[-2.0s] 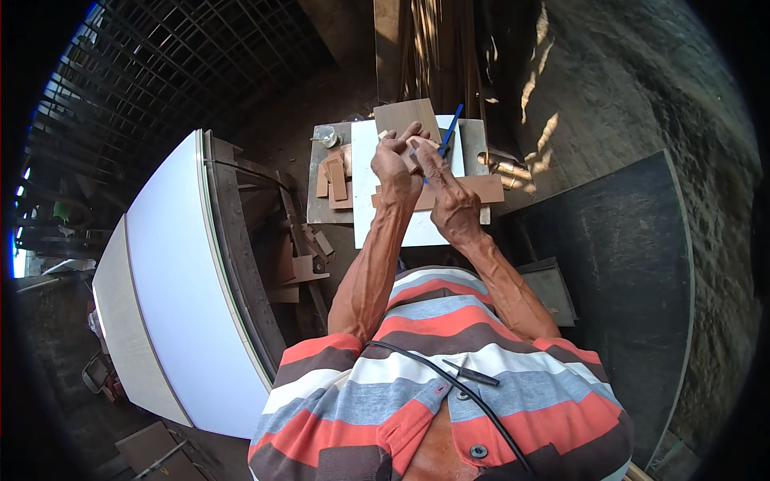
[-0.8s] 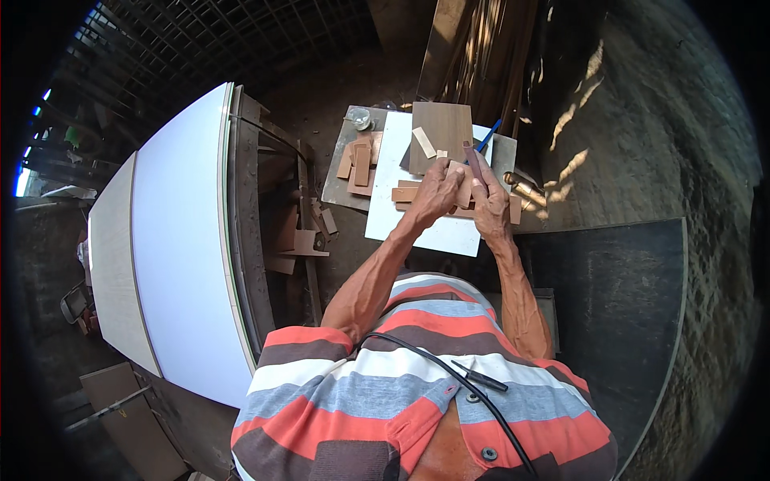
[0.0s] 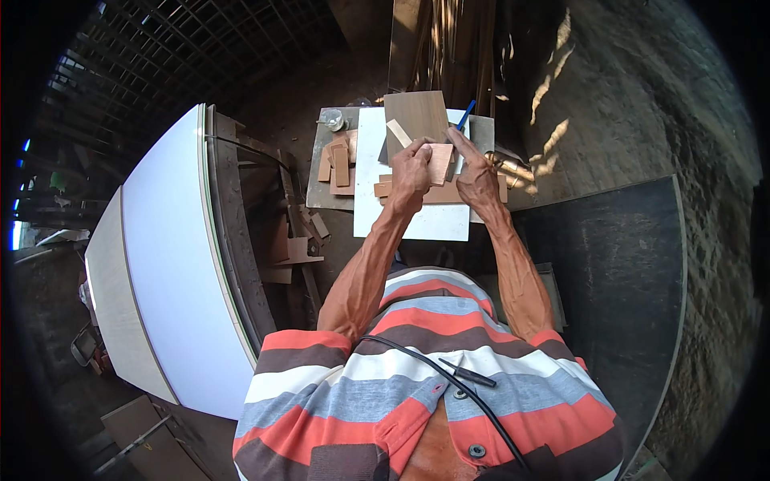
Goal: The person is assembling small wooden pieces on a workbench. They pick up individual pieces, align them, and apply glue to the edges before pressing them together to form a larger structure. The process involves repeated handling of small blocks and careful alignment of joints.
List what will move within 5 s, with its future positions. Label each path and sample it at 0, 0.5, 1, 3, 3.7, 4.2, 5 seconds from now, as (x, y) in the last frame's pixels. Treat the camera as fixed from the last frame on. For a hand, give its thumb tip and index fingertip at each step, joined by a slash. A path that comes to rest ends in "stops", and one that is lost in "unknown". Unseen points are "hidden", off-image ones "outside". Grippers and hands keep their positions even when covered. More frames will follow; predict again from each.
flat rectangular plywood piece: (438, 162) (432, 164) (432, 160) (431, 168) (408, 155) (435, 161) (427, 153)
maroon sandpaper block: (455, 137) (433, 149) (436, 144) (448, 159) (437, 168) (440, 150) (436, 146)
left hand: (421, 148)/(433, 147) (412, 145)/(424, 145) (412, 137)/(421, 132) (419, 154)/(435, 164) (392, 144)/(392, 145) (421, 146)/(431, 145) (418, 142)/(426, 144)
right hand: (464, 172)/(451, 134) (454, 191)/(431, 151) (455, 191)/(436, 145) (449, 164)/(440, 145) (441, 188)/(431, 152) (446, 173)/(428, 138) (445, 176)/(431, 136)

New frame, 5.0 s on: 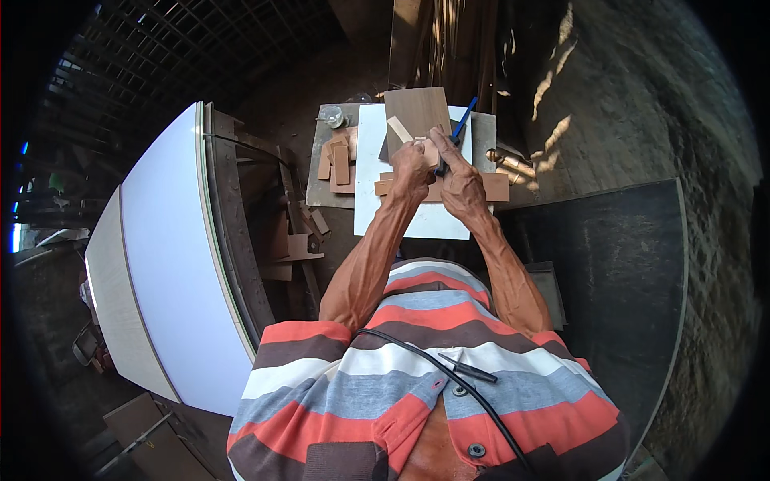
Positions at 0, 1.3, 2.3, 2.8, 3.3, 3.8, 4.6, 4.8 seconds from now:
flat rectangular plywood piece: (430, 153) (444, 156) (440, 180) (438, 191) (433, 175) (426, 155) (429, 148) (425, 143)
maroon sandpaper block: (439, 147) (473, 154) (451, 172) (451, 168) (445, 159) (481, 160) (464, 171) (483, 157)
left hand: (420, 141)/(428, 144) (434, 141)/(433, 149) (431, 163)/(434, 179) (433, 157)/(438, 176) (441, 152)/(436, 169) (415, 130)/(442, 159) (451, 157)/(449, 161) (444, 152)/(447, 160)
right hand: (448, 178)/(434, 137) (470, 175)/(475, 134) (449, 202)/(454, 164) (456, 207)/(455, 160) (452, 195)/(449, 150) (471, 178)/(478, 151) (466, 184)/(466, 175) (482, 171)/(484, 154)

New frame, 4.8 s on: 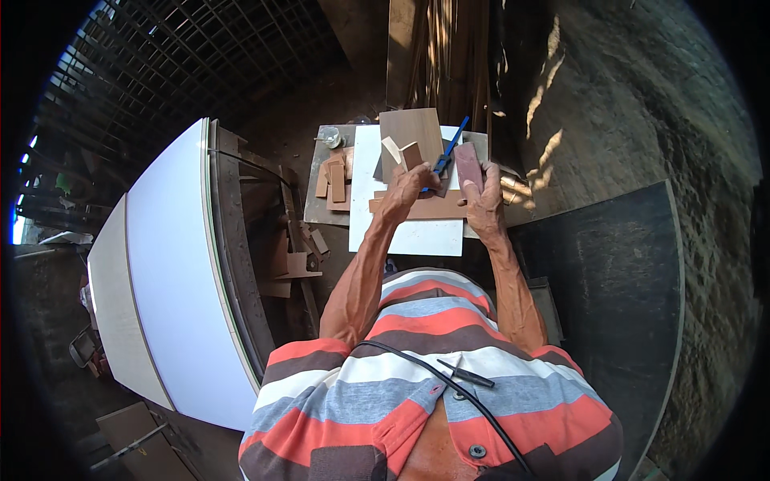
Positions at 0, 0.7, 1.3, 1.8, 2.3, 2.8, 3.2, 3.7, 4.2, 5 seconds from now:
flat rectangular plywood piece: (413, 158) (416, 164) (430, 172) (409, 147) (435, 165) (441, 175) (439, 163) (427, 164) (451, 194) (471, 196)
maroon sandpaper block: (468, 168) (479, 176) (438, 149) (431, 199) (463, 169) (460, 174) (466, 173) (468, 169) (458, 194) (482, 183)
left hand: (431, 165)/(434, 173) (427, 154)/(429, 157) (419, 147)/(427, 143) (398, 139)/(404, 134) (431, 154)/(422, 152) (431, 158)/(431, 165) (425, 150)/(423, 157) (424, 158)/(429, 166) (442, 177)/(455, 177) (460, 181)/(470, 183)
right hand: (468, 182)/(469, 166) (484, 189)/(470, 158) (452, 185)/(431, 150) (444, 215)/(428, 177) (462, 192)/(456, 152) (469, 193)/(451, 154) (473, 192)/(463, 150) (472, 188)/(461, 150) (472, 215)/(452, 184) (487, 205)/(473, 174)

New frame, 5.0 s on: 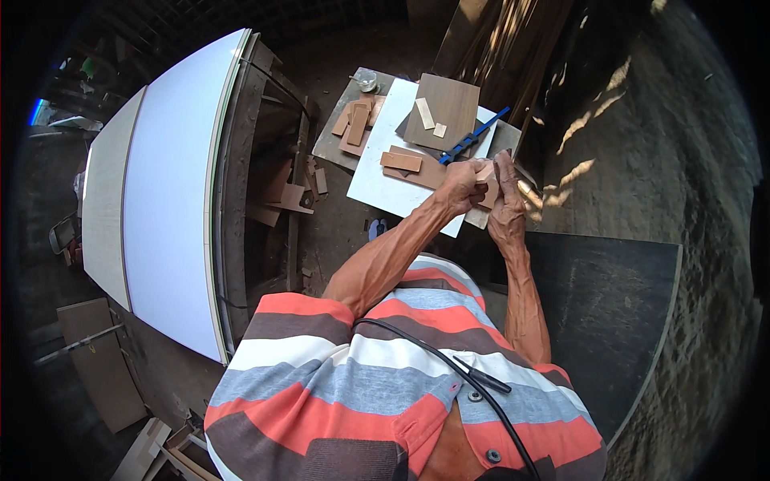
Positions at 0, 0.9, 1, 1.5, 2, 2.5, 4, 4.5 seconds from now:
flat rectangular plywood piece: (486, 180) (483, 182) (468, 170) (454, 172) (454, 154) (446, 173) (412, 153) (413, 146)
maroon sandpaper block: (502, 171) (502, 178) (509, 176) (496, 178) (462, 158) (460, 151) (421, 139) (461, 144)
left hand: (480, 162)/(489, 167) (470, 166)/(484, 167) (463, 161)/(478, 162) (453, 157)/(458, 161) (448, 153)/(451, 159) (438, 164)/(442, 171) (412, 164)/(425, 152) (420, 155)/(427, 154)
right hand: (499, 194)/(497, 158) (498, 197)/(500, 165) (504, 194)/(509, 161) (497, 197)/(499, 163) (474, 185)/(466, 148) (466, 170)/(459, 133) (446, 165)/(435, 133) (463, 165)/(456, 134)

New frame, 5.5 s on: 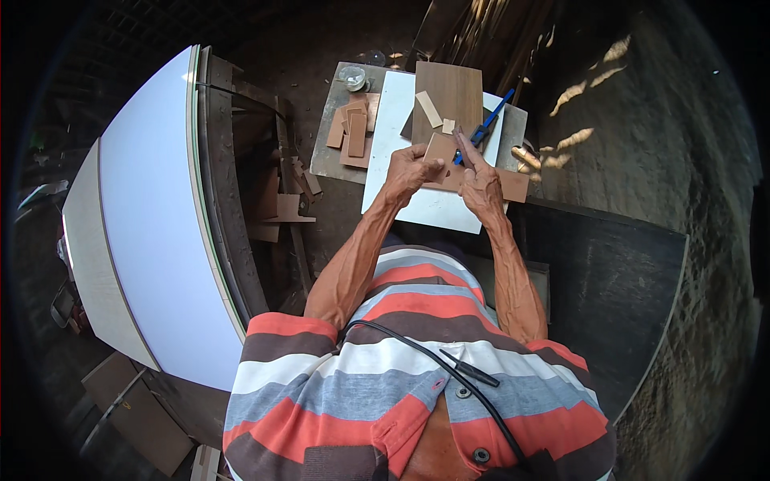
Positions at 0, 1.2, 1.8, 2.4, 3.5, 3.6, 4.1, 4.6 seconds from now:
flat rectangular plywood piece: (439, 155) (445, 151) (452, 154) (443, 152) (447, 153) (441, 149) (420, 180) (393, 179)
maroon sandpaper block: (462, 146) (463, 131) (476, 145) (468, 157) (463, 146) (478, 170) (463, 154) (419, 115)
left hand: (442, 161)/(443, 155) (436, 135)/(449, 136) (441, 136)/(451, 137) (443, 153)/(435, 145) (443, 161)/(445, 159) (443, 160)/(445, 157) (420, 182)/(417, 171) (394, 166)/(402, 167)
right hand: (469, 172)/(461, 134) (477, 172)/(463, 136) (484, 165)/(477, 128) (477, 175)/(471, 143) (479, 176)/(461, 145) (486, 186)/(470, 157) (473, 169)/(459, 147) (437, 146)/(428, 125)

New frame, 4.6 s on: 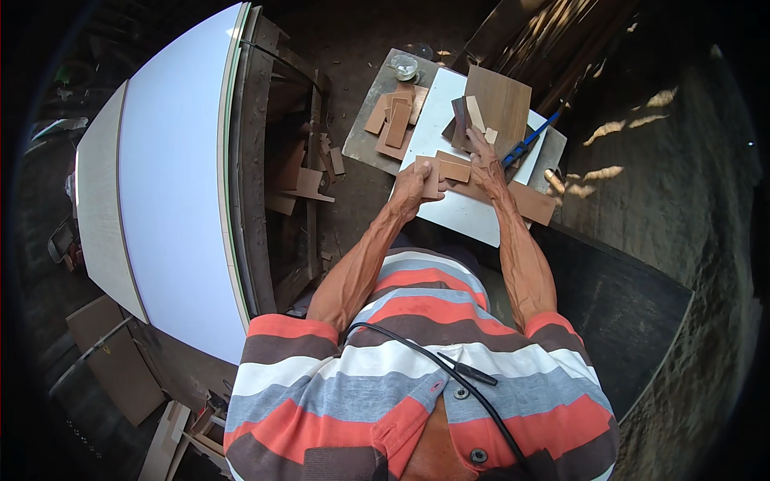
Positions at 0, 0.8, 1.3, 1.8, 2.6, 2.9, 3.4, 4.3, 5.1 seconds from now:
flat rectangular plywood piece: (427, 177) (476, 151) (442, 152) (371, 171) (373, 172) (379, 167) (384, 164) (374, 168) (408, 149)
maroon sandpaper block: (461, 118) (435, 120) stops
long brown wooden slat: (397, 124) (397, 124) (397, 124) (397, 124) (411, 131) (417, 123) stops
short brown wooden slat: hidden hidden hidden hidden (402, 114) (402, 114) (407, 115) (447, 112) (447, 112)
small brown wooden tile: hidden hidden hidden (405, 92) (405, 92) (405, 92) (405, 92) (407, 95) (427, 141)
left hand: (430, 164)/(437, 167) (467, 137)/(496, 157) (436, 138)/(452, 148) (380, 169)/(385, 169) (383, 170)/(386, 173) (387, 165)/(391, 168) (394, 166)/(397, 167) (383, 167)/(387, 169) (417, 150)/(420, 142)
right hand: (475, 153)/(471, 131) (475, 157)/(483, 137) (441, 158)/(442, 142) (415, 124)/(426, 104) (434, 121)/(434, 121) (427, 116)/(432, 100) (417, 111)/(422, 106) (401, 120)/(401, 105) (434, 144)/(434, 135)

